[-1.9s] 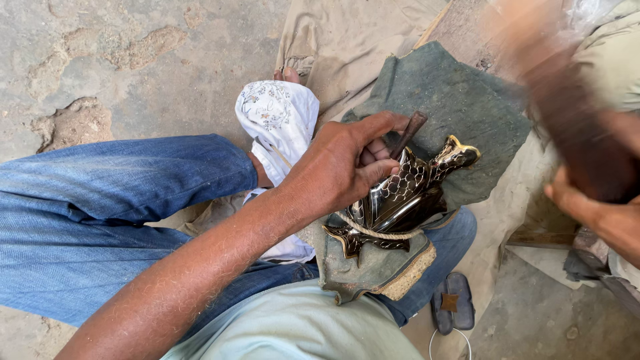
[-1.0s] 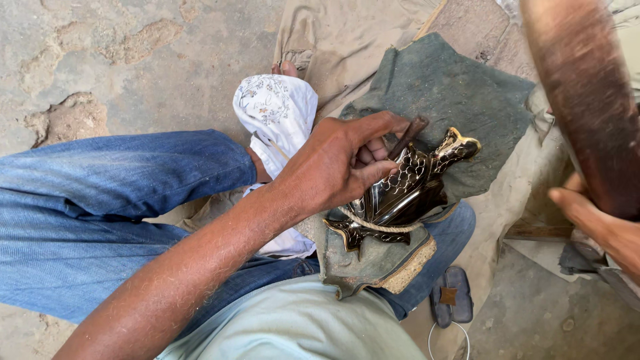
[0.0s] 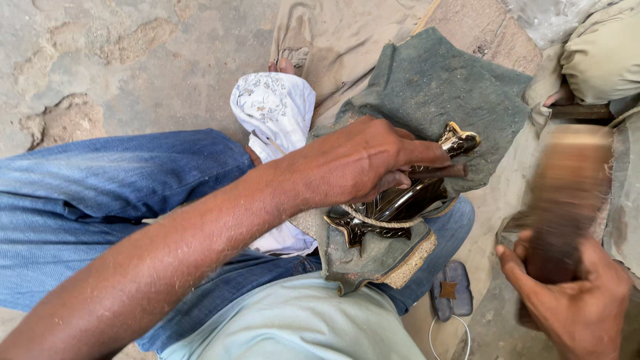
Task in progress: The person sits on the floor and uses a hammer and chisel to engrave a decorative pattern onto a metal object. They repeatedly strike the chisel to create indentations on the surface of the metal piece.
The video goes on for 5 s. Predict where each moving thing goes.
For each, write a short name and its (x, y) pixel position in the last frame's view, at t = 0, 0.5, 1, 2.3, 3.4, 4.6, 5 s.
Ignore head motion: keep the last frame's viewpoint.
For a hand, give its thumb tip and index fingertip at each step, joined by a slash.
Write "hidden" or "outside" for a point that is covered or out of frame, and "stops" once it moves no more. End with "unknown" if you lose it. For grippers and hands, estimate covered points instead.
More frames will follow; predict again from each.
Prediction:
wooden mallet stick: (562, 215) (499, 268) (568, 271) (521, 102) (500, 180) (447, 266) (526, 317)
small metal chisel: (438, 172) (435, 208) (410, 138) (379, 133) (428, 158) (423, 225) (406, 144)
left hand: (410, 186)/(450, 159) (411, 201)/(443, 207) (396, 169)/(408, 128) (387, 162)/(380, 125) (418, 176)/(436, 138) (410, 207)/(430, 219) (399, 172)/(413, 130)
right hand: (505, 263)/(528, 244) (477, 270)/(506, 269) (547, 252)/(560, 220) (547, 157)/(547, 147) (502, 231)/(524, 221) (431, 267)/(453, 263) (471, 274)/(520, 268)

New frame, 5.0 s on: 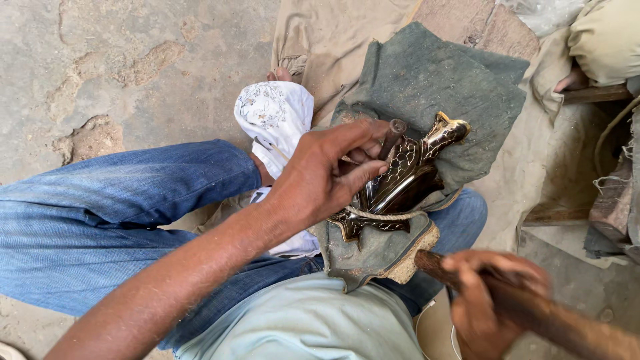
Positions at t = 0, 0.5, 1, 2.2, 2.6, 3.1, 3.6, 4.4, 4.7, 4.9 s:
wooden mallet stick: (535, 312) (580, 129) (502, 100) (516, 176) (500, 182) (600, 122) (440, 144) (514, 120) (582, 169) (571, 206)
small metal chisel: (390, 141) (380, 131) (395, 134) (419, 166) (395, 144) (353, 157) (375, 153) (415, 145) (439, 155) (442, 166)
left hand: (386, 170)/(395, 126) (381, 165)/(375, 127) (384, 169)/(390, 124) (399, 184)/(420, 147) (393, 178)/(389, 131) (378, 169)/(353, 151) (384, 173)/(364, 162) (407, 174)/(414, 134) (417, 181)/(440, 144) (422, 186)/(449, 154)
right hand: (475, 269)/(526, 260) (517, 197)/(553, 154) (527, 174)/(516, 133) (519, 219)/(549, 194) (485, 229)/(501, 210) (527, 197)/(539, 192) (506, 138)/(521, 75) (539, 202)/(540, 173) (527, 217)/(543, 202) (508, 231)/(529, 217)

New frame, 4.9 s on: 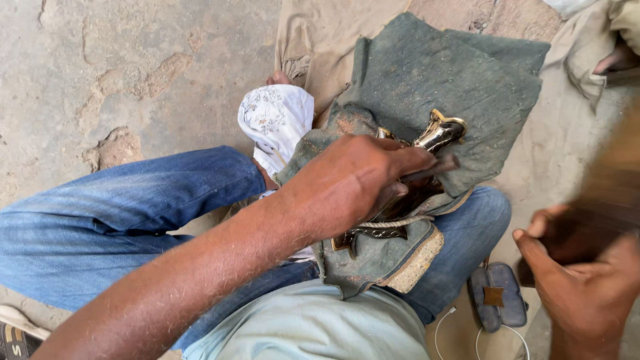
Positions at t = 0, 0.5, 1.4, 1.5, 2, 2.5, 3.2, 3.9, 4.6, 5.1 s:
wooden mallet stick: (600, 205) (560, 279) (528, 60) (465, 71) (456, 132) (570, 78) (560, 180) (483, 270) (630, 141) (508, 72)
small metal chisel: (430, 170) (441, 212) (348, 143) (349, 145) (352, 156) (357, 154) (417, 169) (433, 237) (368, 150) (363, 152)
left hand: (409, 192)/(438, 156) (420, 195)/(461, 203) (366, 170)/(343, 146) (368, 168)/(342, 153) (368, 169)/(346, 158) (374, 174)/(352, 156) (396, 196)/(419, 156) (412, 214)/(438, 218) (380, 179)/(364, 152) (376, 177)/(358, 154)
right hand: (523, 234)/(548, 218) (479, 247)/(497, 248) (561, 148)/(560, 105) (552, 135)/(542, 85) (538, 155)/(516, 105) (553, 196)/(548, 151) (519, 237)/(539, 221) (456, 262)/(455, 262) (569, 221)/(594, 211) (600, 177)/(595, 152)

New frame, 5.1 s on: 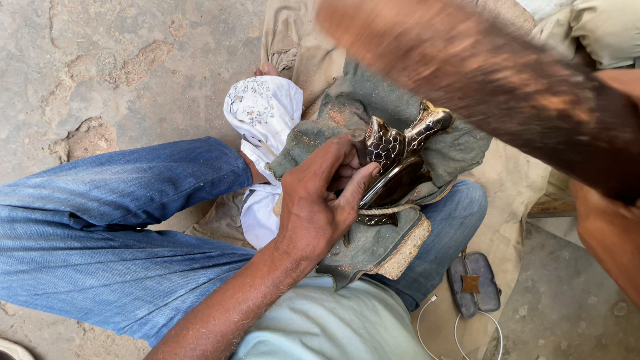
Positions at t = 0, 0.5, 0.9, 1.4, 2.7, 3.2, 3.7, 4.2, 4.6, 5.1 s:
wooden mallet stick: (490, 80) (449, 131) (437, 137) (502, 153) (529, 97) (581, 70) (562, 227) (492, 230) (540, 319) (510, 330)
small metal chisel: (361, 149) (351, 157) (349, 158) (379, 150) (371, 150) (358, 151) (401, 165) (430, 193) (426, 219) (425, 232)
left hand: (373, 173)/(357, 151) (369, 169)/(347, 160) (369, 168)/(345, 160) (384, 175)/(376, 140) (367, 181)/(367, 139) (364, 180)/(354, 139) (382, 187)/(405, 149) (393, 191)/(433, 176) (405, 206)/(438, 206) (406, 217)/(438, 216)
right hand: (572, 177)/(567, 154) (545, 167)/(525, 110) (564, 196)/(538, 128) (593, 213)/(576, 164) (513, 174)/(509, 151) (538, 161)/(538, 138) (532, 219)/(559, 191) (474, 272)/(493, 257) (459, 279)/(484, 285) (443, 276)/(465, 281)

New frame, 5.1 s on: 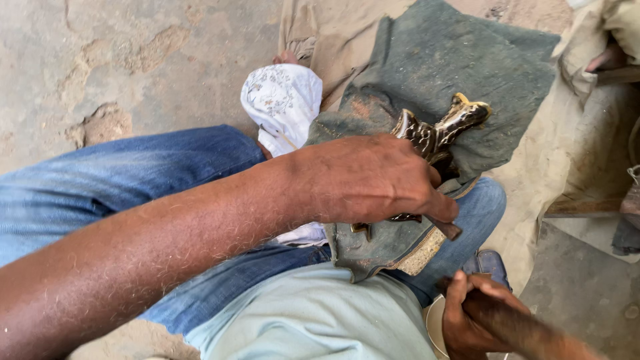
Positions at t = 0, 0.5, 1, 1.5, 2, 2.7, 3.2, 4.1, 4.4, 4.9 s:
wooden mallet stick: (520, 328) (549, 258) (593, 202) (516, 188) (536, 240) (473, 250) (478, 259) (486, 270) (483, 255) (537, 237)
small metal chisel: (444, 226) (416, 147) (428, 154) (433, 162) (302, 154) (354, 155) (346, 142) (314, 119) (316, 108) (415, 110)
left hand: (426, 209)/(458, 210) (402, 172)/(421, 127) (403, 178)/(426, 136) (405, 184)/(434, 151) (319, 181)/(303, 140) (370, 163)/(356, 145) (367, 145)/(350, 141) (328, 123)/(321, 113) (329, 112)/(322, 100) (406, 142)/(424, 98)
right hand: (452, 271)/(475, 278) (492, 266)/(534, 240) (546, 211)/(567, 186) (532, 221)/(547, 208) (478, 255)/(500, 235) (441, 261)/(457, 241) (447, 272)/(462, 252) (444, 287)/(461, 273) (448, 281)/(461, 268) (495, 267)/(512, 246)

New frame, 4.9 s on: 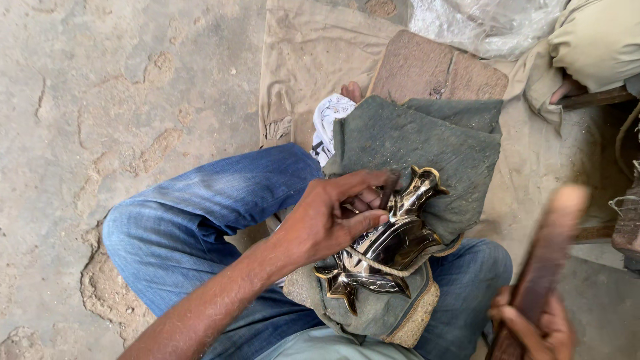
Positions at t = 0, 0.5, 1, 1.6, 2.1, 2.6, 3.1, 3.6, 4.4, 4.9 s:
wooden mallet stick: (540, 275) (591, 252) (601, 205) (506, 307) (492, 312) (484, 297) (596, 147) (617, 134) (593, 197) (463, 253)
small metal chisel: (387, 192) (408, 203) (406, 212) (284, 202) (234, 252) (374, 195) (384, 184) (378, 176) (320, 188) hidden
left hand: (384, 221)/(393, 180) (391, 228)/(415, 185) (389, 232)/(414, 196) (298, 225)/(288, 198) (243, 268)/(237, 247) (378, 223)/(376, 183) (383, 215)/(386, 170) (381, 211)/(379, 170) (333, 226)/(324, 196) (362, 299)/(356, 248)
right hand: (506, 311)/(519, 286) (531, 268)/(558, 241) (556, 267)/(558, 242) (470, 339)/(483, 318) (460, 337)/(473, 316) (457, 325)/(468, 301) (541, 225)/(557, 196) (553, 155)/(584, 94) (523, 263)/(541, 228) (430, 304)/(434, 262)

